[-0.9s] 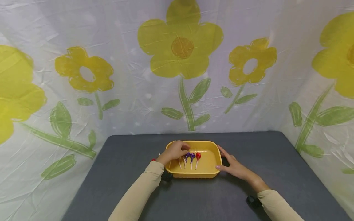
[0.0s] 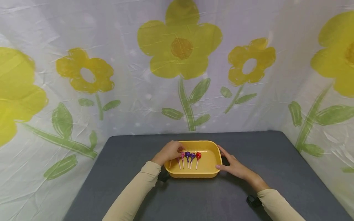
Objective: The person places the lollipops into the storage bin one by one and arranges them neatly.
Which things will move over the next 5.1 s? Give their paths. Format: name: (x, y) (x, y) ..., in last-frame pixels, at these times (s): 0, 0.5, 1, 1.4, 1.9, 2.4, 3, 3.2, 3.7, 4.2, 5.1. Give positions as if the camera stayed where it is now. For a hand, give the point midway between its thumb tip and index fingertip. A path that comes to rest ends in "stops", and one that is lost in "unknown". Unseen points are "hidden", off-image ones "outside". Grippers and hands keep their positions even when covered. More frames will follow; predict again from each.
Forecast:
red lollipop: (153, 163) (153, 163) (153, 163) (153, 163) (153, 163) (153, 163) (154, 152) (157, 149) (166, 137) (184, 133) (201, 146)
left hand: (181, 153) (179, 153) (168, 146) (156, 153) (154, 160) (154, 160) (153, 150) (156, 146) (166, 135) (182, 131) (199, 142)

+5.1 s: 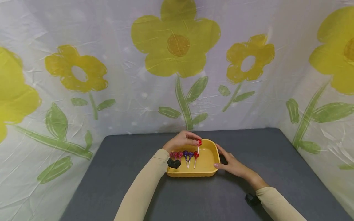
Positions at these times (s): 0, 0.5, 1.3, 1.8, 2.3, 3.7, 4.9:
red lollipop: (199, 145) (202, 148) (202, 150) (202, 151) (202, 153) (202, 156) (202, 157)
left hand: (197, 141) (199, 145) (200, 147) (200, 148) (200, 150) (200, 153) (199, 148)

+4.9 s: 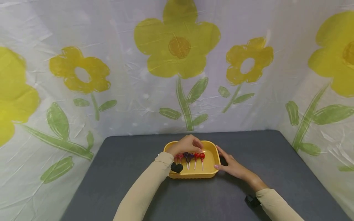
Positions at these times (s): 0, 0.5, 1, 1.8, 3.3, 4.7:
red lollipop: (156, 160) (156, 160) (156, 160) (156, 165) (157, 165) (158, 141)
left hand: (199, 149) (180, 138) (158, 144) (152, 164) (153, 166) (154, 138)

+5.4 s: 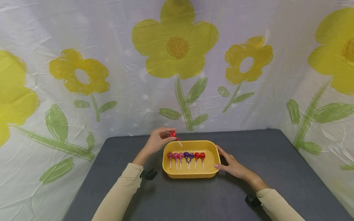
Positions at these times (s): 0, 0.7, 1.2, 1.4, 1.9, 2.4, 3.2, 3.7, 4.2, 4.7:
red lollipop: (175, 136) (191, 141) (199, 143) (201, 145) (203, 147) (203, 149) (204, 155) (204, 157) stops
left hand: (173, 134) (190, 139) (198, 141) (199, 142) (201, 145) (201, 146) (203, 153) (203, 155) (203, 156) (203, 158)

